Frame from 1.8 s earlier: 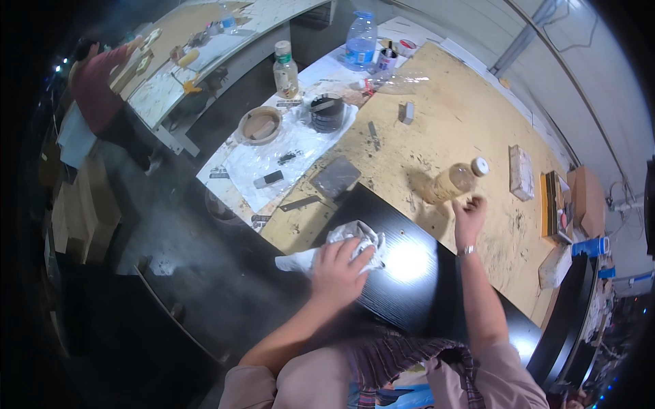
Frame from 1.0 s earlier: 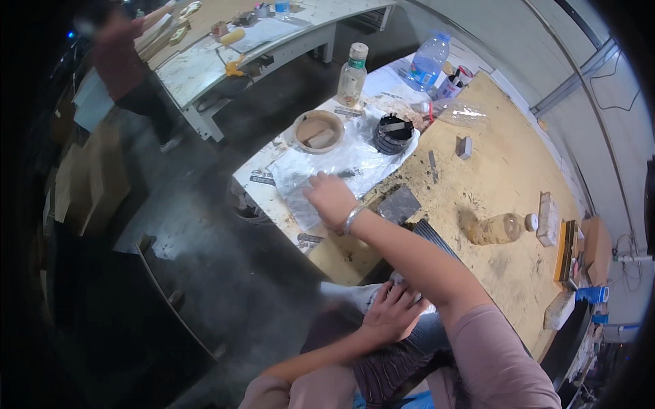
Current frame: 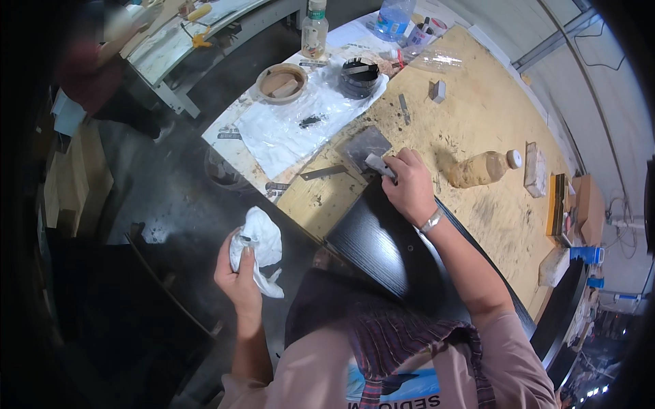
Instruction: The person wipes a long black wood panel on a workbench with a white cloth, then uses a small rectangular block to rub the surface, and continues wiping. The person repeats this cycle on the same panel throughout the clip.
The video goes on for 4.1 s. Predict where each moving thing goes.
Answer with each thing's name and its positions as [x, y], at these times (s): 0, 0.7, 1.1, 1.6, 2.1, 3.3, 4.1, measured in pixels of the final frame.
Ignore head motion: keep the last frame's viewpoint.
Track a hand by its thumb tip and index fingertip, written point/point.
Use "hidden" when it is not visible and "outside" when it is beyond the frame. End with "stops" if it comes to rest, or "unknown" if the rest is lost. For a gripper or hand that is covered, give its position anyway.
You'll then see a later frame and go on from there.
white cloth: [258, 245] [258, 250] [269, 243] [386, 174] [385, 175] [298, 231] [459, 295]
small rectangular sanding block: [381, 167] [324, 237] [425, 142] [448, 183] [448, 183] [448, 205] [525, 301]
left hand: [247, 247]/[237, 230] [248, 249]/[242, 234] [261, 241]/[255, 224] [386, 177]/[384, 153] [378, 181]/[377, 159] [285, 226]/[289, 195] [458, 299]/[467, 274]
right hand: [390, 175]/[384, 161] [342, 241]/[336, 231] [427, 149]/[430, 141] [440, 188]/[445, 181] [438, 189]/[442, 182] [429, 211]/[432, 212] [515, 301]/[515, 299]

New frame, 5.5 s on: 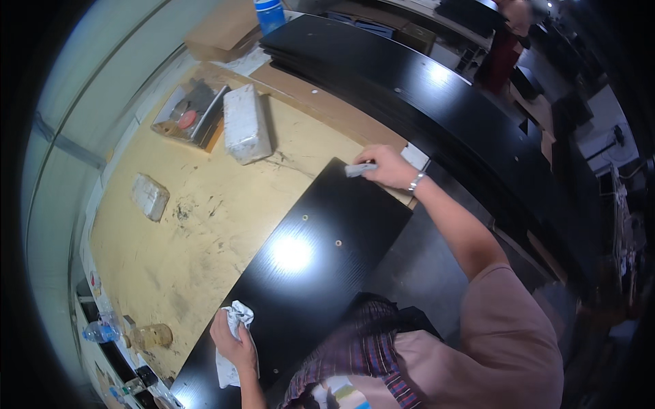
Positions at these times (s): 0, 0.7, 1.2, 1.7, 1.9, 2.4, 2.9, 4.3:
white cloth: [236, 332] [232, 330] [233, 328] [235, 327] [228, 338] [182, 362] [185, 381] [193, 394]
small rectangular sanding block: [360, 169] [387, 246] [353, 292] [387, 254] [357, 294] [275, 378] hidden [188, 404]
left hand: [240, 325]/[223, 311] [233, 326]/[218, 313] [234, 323]/[220, 309] [237, 324]/[222, 309] [229, 337]/[216, 323] [183, 361]/[173, 353] [186, 362]/[174, 353] [193, 408]/[182, 404]
right hand: [369, 172]/[359, 165] [395, 251]/[393, 239] [365, 298]/[358, 288] [388, 267]/[387, 247] [354, 313]/[348, 298] [265, 404]/[252, 398] outside [212, 400]/[190, 390]

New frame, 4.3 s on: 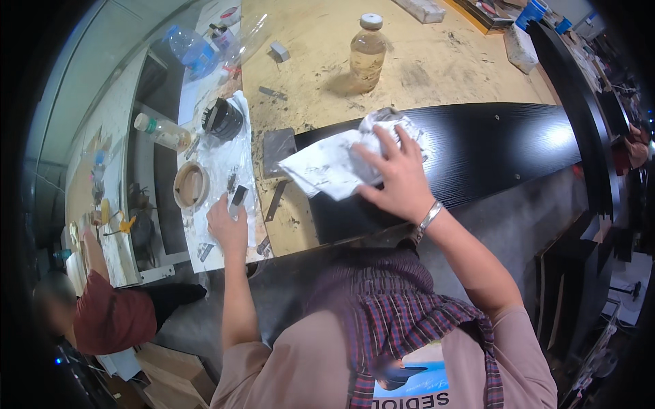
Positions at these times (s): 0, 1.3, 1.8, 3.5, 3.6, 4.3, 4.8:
white cloth: [348, 158] [543, 113] [485, 113] [528, 98] [528, 99] [565, 143] [517, 114]
left hand: [240, 209]/[226, 195] [469, 155]/[472, 143] [503, 143]/[502, 115] [538, 113]/[533, 106] [537, 113]/[533, 106] [562, 166]/[571, 158] [512, 135]/[527, 127]
right hand: [368, 185]/[360, 147] [545, 118]/[545, 117] [524, 190]/[521, 167] [506, 190]/[504, 169] [506, 190]/[504, 169] [505, 191]/[499, 173] [509, 188]/[506, 170]

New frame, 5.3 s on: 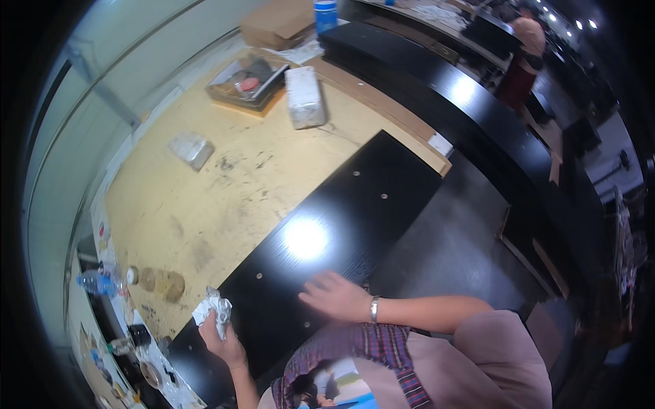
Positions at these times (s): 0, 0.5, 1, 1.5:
white cloth: [213, 311] outside outside [195, 371]
long black wood panel: [302, 261] [303, 276] [288, 259] [295, 258]
left hand: [225, 325]/[210, 312] outside outside [210, 355]/[194, 353]
right hand: [324, 305]/[302, 294] [307, 296]/[293, 292] [275, 227]/[280, 218] [276, 236]/[289, 228]

